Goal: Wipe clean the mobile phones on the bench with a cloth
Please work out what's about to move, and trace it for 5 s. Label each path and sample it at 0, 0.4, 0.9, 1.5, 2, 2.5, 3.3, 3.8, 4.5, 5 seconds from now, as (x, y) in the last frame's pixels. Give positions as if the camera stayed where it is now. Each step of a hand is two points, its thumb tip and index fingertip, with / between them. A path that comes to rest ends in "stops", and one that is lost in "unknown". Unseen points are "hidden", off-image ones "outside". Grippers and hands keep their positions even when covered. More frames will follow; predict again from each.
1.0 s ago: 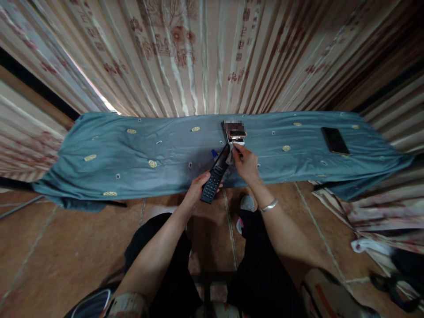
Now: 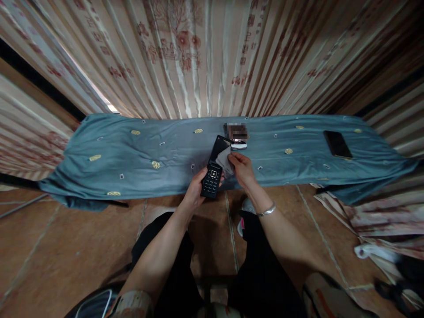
black flip phone: (215, 168) (216, 169) (211, 168) (206, 178) (205, 178) (210, 182) (203, 178) (202, 176) (200, 173) (203, 183)
small white wiping cloth: (225, 160) (229, 157) (226, 164) (219, 180) (217, 178) (213, 166) (199, 170) (209, 182) (197, 184) (206, 183)
left hand: (207, 169)/(218, 167) (210, 168)/(218, 169) (203, 169)/(211, 168) (199, 167)/(205, 167) (200, 166)/(210, 164) (203, 169)/(211, 170) (192, 163)/(205, 167) unknown
right hand: (227, 154)/(225, 155) (232, 151)/(230, 150) (229, 159)/(226, 155) (218, 173)/(210, 168) (215, 171)/(210, 166) (219, 168)/(212, 162) (208, 182)/(195, 173) (211, 176)/(201, 168) (204, 193)/(191, 186) (210, 177)/(199, 170)

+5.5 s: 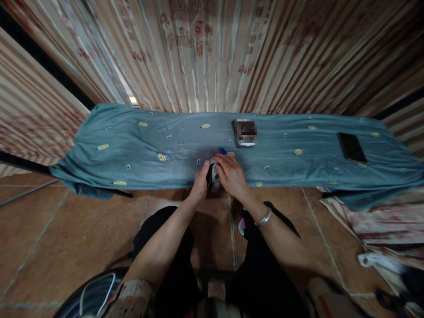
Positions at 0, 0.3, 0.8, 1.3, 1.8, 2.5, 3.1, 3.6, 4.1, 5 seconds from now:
black flip phone: (209, 177) (210, 176) (209, 173) (208, 173) (200, 166) (196, 167) (197, 169) (201, 168) (208, 179) (202, 165)
small white wiping cloth: (215, 174) (216, 173) (217, 167) (215, 169) (204, 182) (206, 177) (203, 177) (202, 182) (213, 172) (202, 182)
right hand: (218, 165)/(210, 160) (221, 164)/(213, 162) (222, 163)/(216, 158) (219, 164)/(215, 160) (207, 177)/(204, 175) (211, 178)/(203, 173) (209, 181)/(200, 175) (206, 185)/(194, 175) (216, 169)/(206, 162) (205, 181)/(196, 176)

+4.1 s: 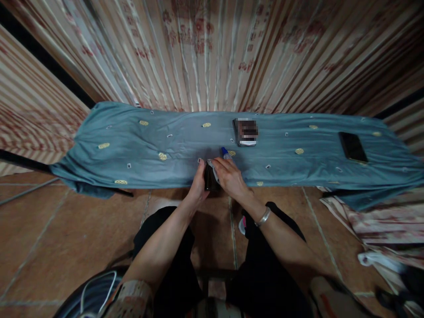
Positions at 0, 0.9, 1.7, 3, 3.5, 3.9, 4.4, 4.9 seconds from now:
black flip phone: (209, 178) (203, 164) (199, 157) (234, 145) (247, 127) stops
small white wiping cloth: (214, 171) (203, 181) (212, 172) (251, 166) (256, 146) (253, 145) (253, 143) (235, 143)
left hand: (203, 156)/(215, 163) (199, 153)/(206, 159) (197, 144)/(199, 151) (232, 135)/(234, 140) (249, 140)/(242, 128) unknown
right hand: (217, 168)/(207, 161) (206, 180)/(197, 175) (217, 168)/(213, 166) (242, 154)/(240, 153) (253, 133)/(251, 137) (253, 130)/(249, 135) (254, 132)/(251, 134) (240, 133)/(232, 134)

